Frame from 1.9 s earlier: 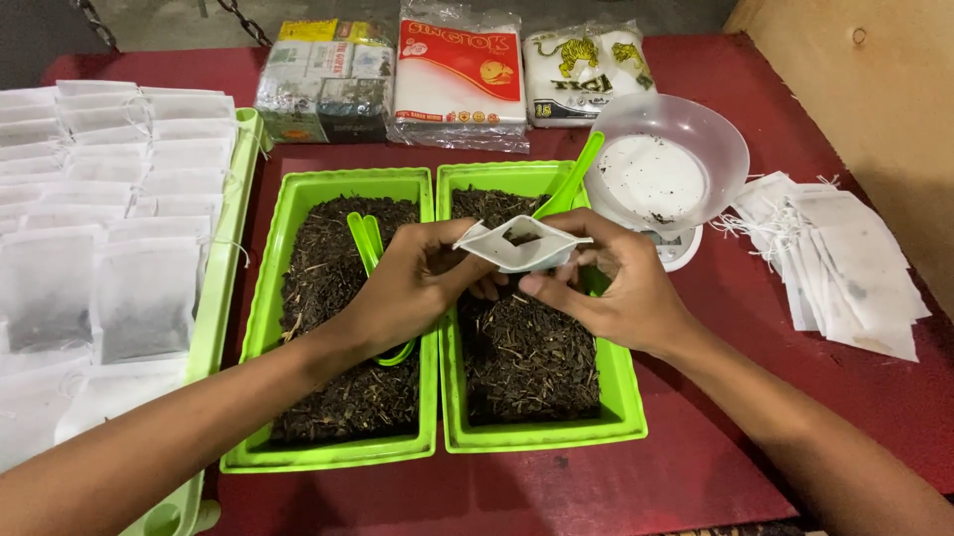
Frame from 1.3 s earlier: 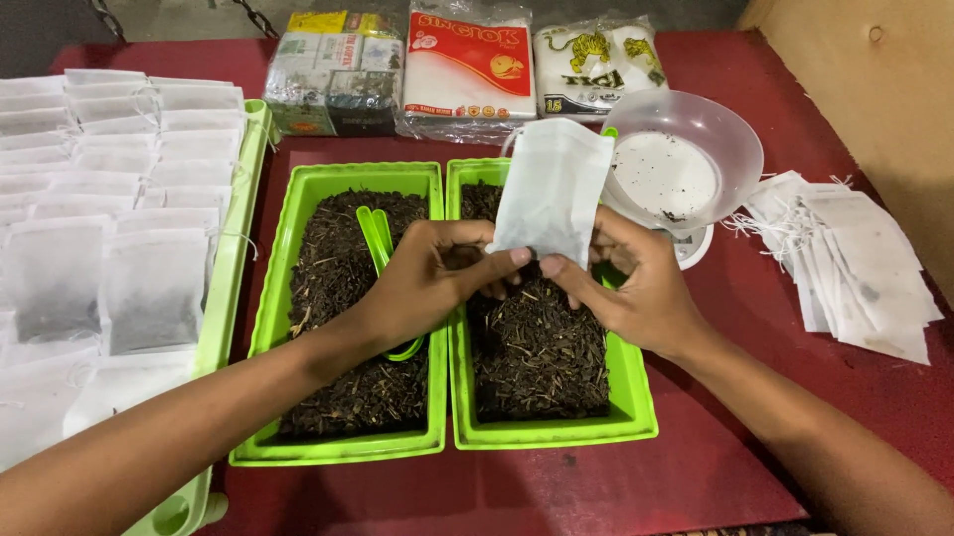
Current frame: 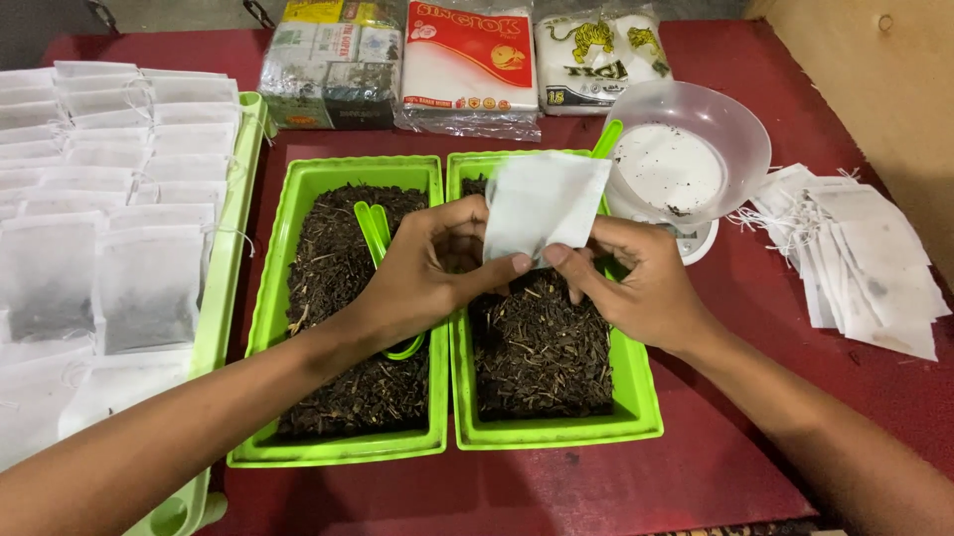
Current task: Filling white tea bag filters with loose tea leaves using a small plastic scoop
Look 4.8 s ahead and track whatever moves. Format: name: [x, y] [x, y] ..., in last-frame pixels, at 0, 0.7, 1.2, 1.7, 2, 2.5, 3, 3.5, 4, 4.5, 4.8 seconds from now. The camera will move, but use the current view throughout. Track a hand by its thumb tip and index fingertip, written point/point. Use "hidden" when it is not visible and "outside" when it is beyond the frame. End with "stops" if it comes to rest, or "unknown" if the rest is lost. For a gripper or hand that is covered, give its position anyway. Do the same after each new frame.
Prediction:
white tea bag filter: [543, 205] [531, 205] [547, 192] [541, 251] [536, 222] [539, 239] [528, 225] [536, 243] [498, 211] [485, 211] [485, 213]
green plastic scoop: [604, 146] [604, 146] [604, 146] [604, 146] [604, 146] [604, 146] [604, 146] [604, 146] [604, 146] [554, 209] [578, 214]
left hand: [526, 264]/[515, 249] [516, 229]/[522, 243] [512, 235]/[520, 227] [525, 271]/[529, 225] [515, 249]/[524, 227] [517, 246]/[521, 213] [507, 225]/[512, 220] [505, 236]/[508, 224] [465, 200]/[482, 177] [450, 194]/[470, 206] [451, 195]/[469, 205]
right hand: [563, 253]/[547, 230] [551, 258]/[538, 230] [574, 237]/[564, 241] [549, 267]/[567, 256] [546, 286]/[571, 246] [582, 228]/[582, 220] [547, 282]/[557, 278] [591, 223]/[587, 200] [597, 182]/[597, 136] [560, 202]/[550, 158] [592, 208]/[586, 190]

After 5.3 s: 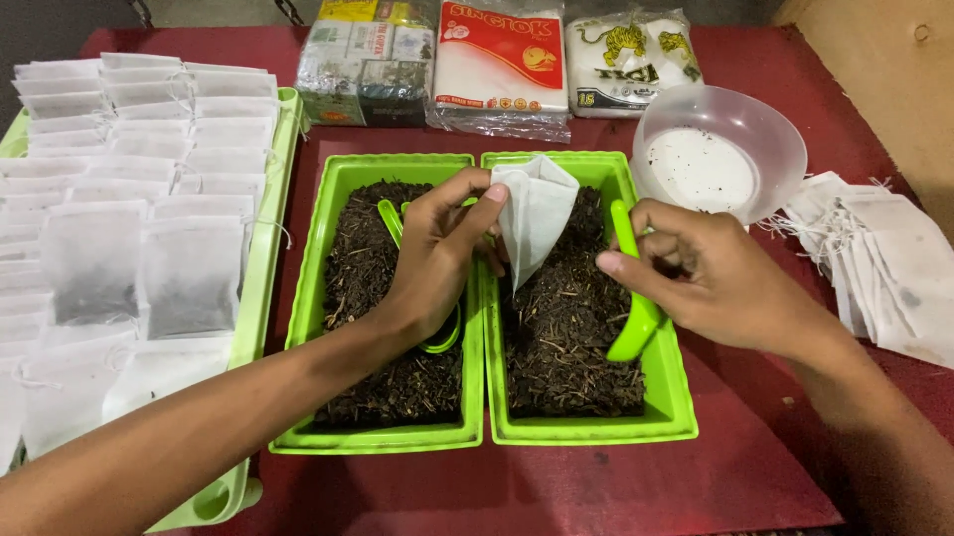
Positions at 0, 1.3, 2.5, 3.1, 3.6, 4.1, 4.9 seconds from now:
white tea bag filter: [532, 214] [556, 220] [561, 235] [567, 240] [564, 238] [538, 223] [530, 206]
green plastic scoop: [634, 290] [673, 191] [724, 149] [726, 170] [683, 194] [639, 182] [622, 206]
left hand: [503, 195]/[517, 208] [528, 220]/[538, 195] [539, 227]/[550, 214] [548, 234]/[551, 213] [544, 230]/[551, 209] [513, 203]/[518, 199] [504, 195]/[511, 183]
right hand: [605, 268]/[641, 278] [675, 176]/[690, 164] [766, 130]/[789, 129] [774, 159]/[800, 157] [707, 227]/[739, 218] [650, 194]/[663, 174] [631, 210]/[642, 191]

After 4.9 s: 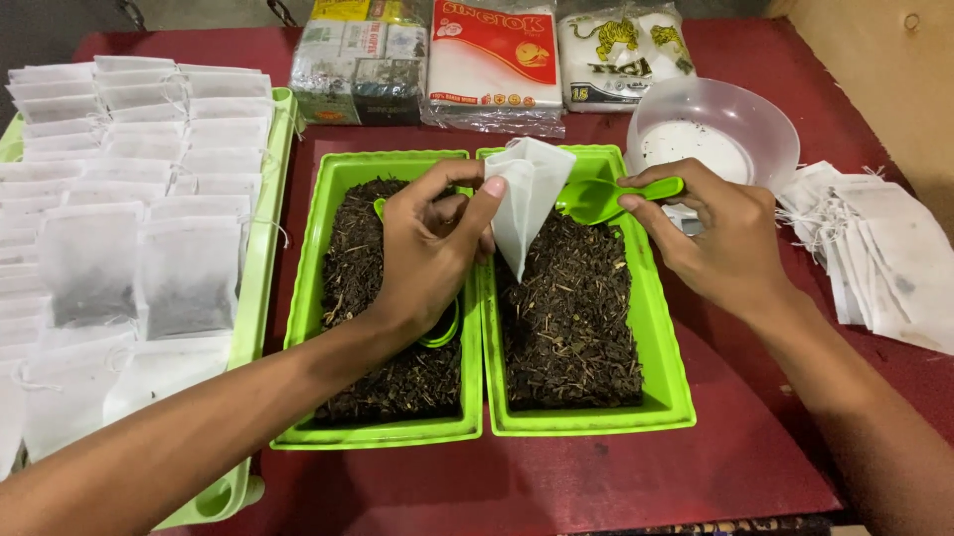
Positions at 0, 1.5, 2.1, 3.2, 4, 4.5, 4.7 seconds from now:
white tea bag filter: [525, 199] [541, 209] [558, 235] [525, 204] [532, 210] [550, 225] [553, 224]
green plastic scoop: [616, 198] [662, 158] [672, 183] [610, 193] [625, 183] [689, 141] [694, 146]
left hand: [498, 189]/[505, 177] [512, 207]/[518, 190] [534, 220]/[541, 208] [492, 180]/[501, 173] [505, 192]/[509, 182] [527, 212]/[524, 194] [530, 214]/[529, 195]
right hand: [626, 203]/[636, 183] [681, 157]/[701, 150] [687, 215]/[725, 206] [622, 210]/[608, 202] [628, 193]/[644, 175] [708, 145]/[748, 141] [710, 164]/[752, 156]

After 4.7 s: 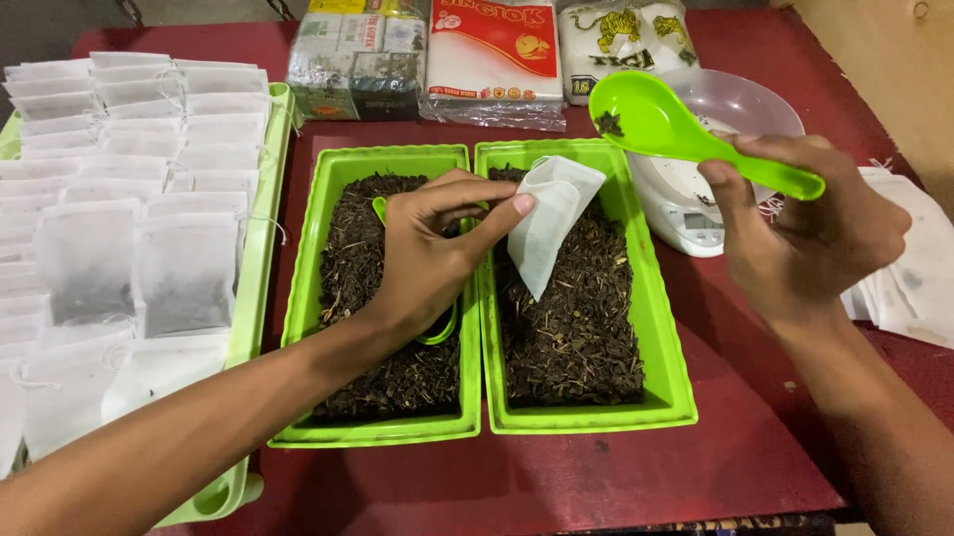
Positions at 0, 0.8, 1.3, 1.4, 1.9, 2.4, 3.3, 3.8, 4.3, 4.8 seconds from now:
white tea bag filter: [550, 219] [542, 213] [523, 204] [516, 206] [512, 218] [544, 239] [594, 195] [580, 180] [610, 172] [586, 180]
green plastic scoop: [693, 137] [661, 161] [629, 200] [631, 199] [596, 174] stops
left hand: [527, 208]/[526, 190] [513, 201]/[520, 185] [490, 182]/[511, 169] [484, 182]/[503, 174] [482, 193]/[502, 195] [528, 216]/[550, 212] [563, 259]/[560, 233] [566, 252]/[571, 228] [560, 247]/[551, 255] [560, 245]/[565, 224]
right hand: [711, 157]/[754, 148] [670, 191]/[697, 189] [638, 189]/[658, 122] [640, 187]/[670, 114] [626, 191]/[668, 118] [584, 263]/[580, 239] [602, 256]/[614, 211] [582, 276]/[593, 221] [589, 254]/[596, 212] [589, 245]/[587, 223]

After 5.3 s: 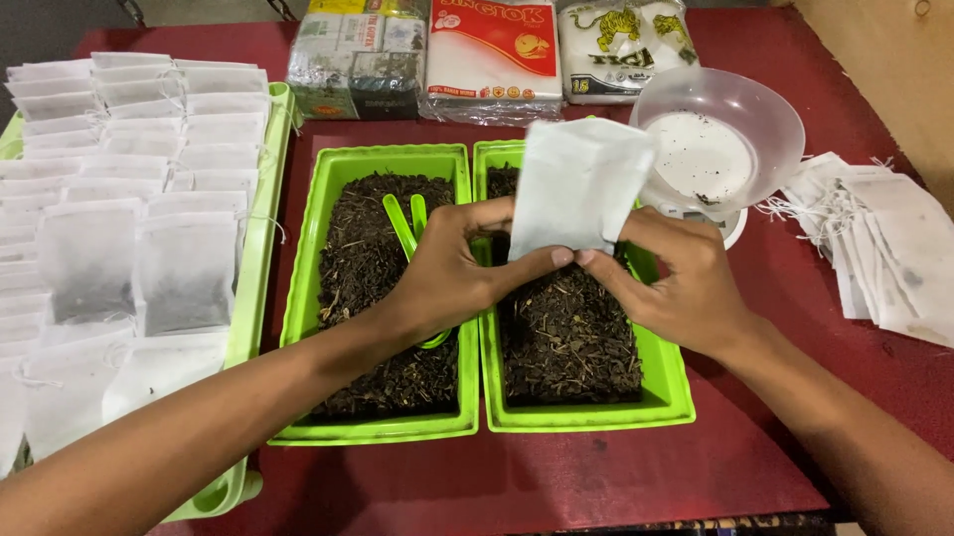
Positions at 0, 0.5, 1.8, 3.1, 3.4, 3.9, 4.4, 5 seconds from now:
white tea bag filter: [578, 189] [584, 228] [570, 261] [526, 181] [548, 236] [587, 256] [568, 222] [566, 234]
left hand: [564, 258]/[568, 233] [548, 258]/[563, 219] [545, 270]/[561, 227] [532, 222]/[532, 204] [549, 244]/[555, 224] [561, 263]/[563, 238] [526, 206]/[537, 195] [540, 228]/[542, 221]
right hand: [586, 250]/[588, 224] [588, 255]/[586, 212] [584, 259]/[578, 230] [587, 247]/[579, 190] [573, 247]/[573, 228] [576, 271]/[572, 244] [595, 229]/[612, 228] [591, 236]/[621, 200]

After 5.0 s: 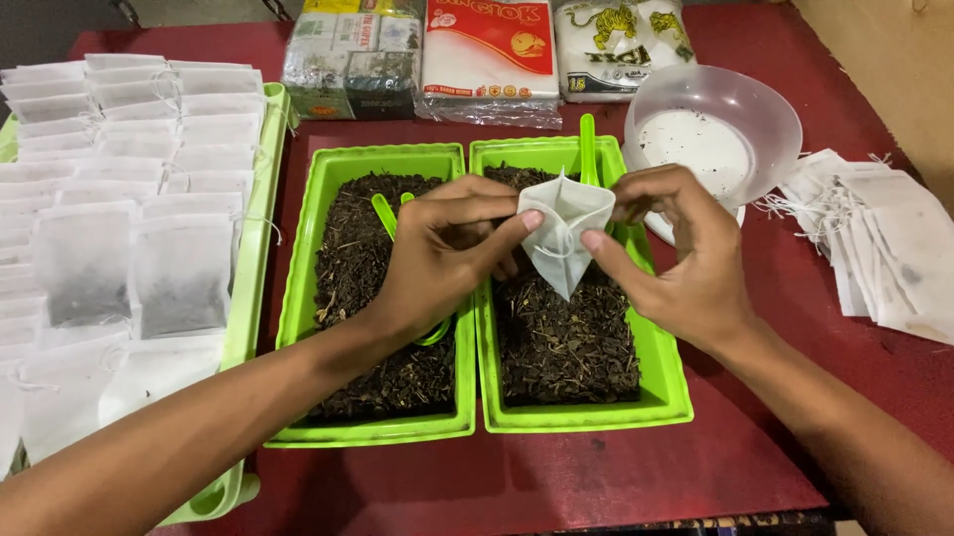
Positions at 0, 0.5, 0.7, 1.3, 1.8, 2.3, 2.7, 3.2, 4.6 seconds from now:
white tea bag filter: [563, 232] [533, 177] [530, 194] [522, 179] [499, 183] stops
green plastic scoop: [587, 156] [587, 156] [587, 156] [587, 156] [587, 156] [595, 147] [585, 157] [584, 171] [579, 330]
left hand: [537, 227]/[539, 219] [500, 190]/[512, 194] [506, 195]/[508, 176] [494, 189]/[505, 174] [479, 166]/[477, 161] [484, 165]/[487, 147] [479, 167]/[486, 152] [485, 171]/[492, 154] [475, 173]/[490, 171]
right hand: [589, 235]/[618, 198] [572, 262]/[576, 252] [591, 227]/[596, 202] [532, 264]/[568, 235] [593, 186]/[609, 178] [610, 163]/[597, 112] [595, 160]/[578, 153] [592, 199]/[564, 156] [579, 340]/[574, 337]

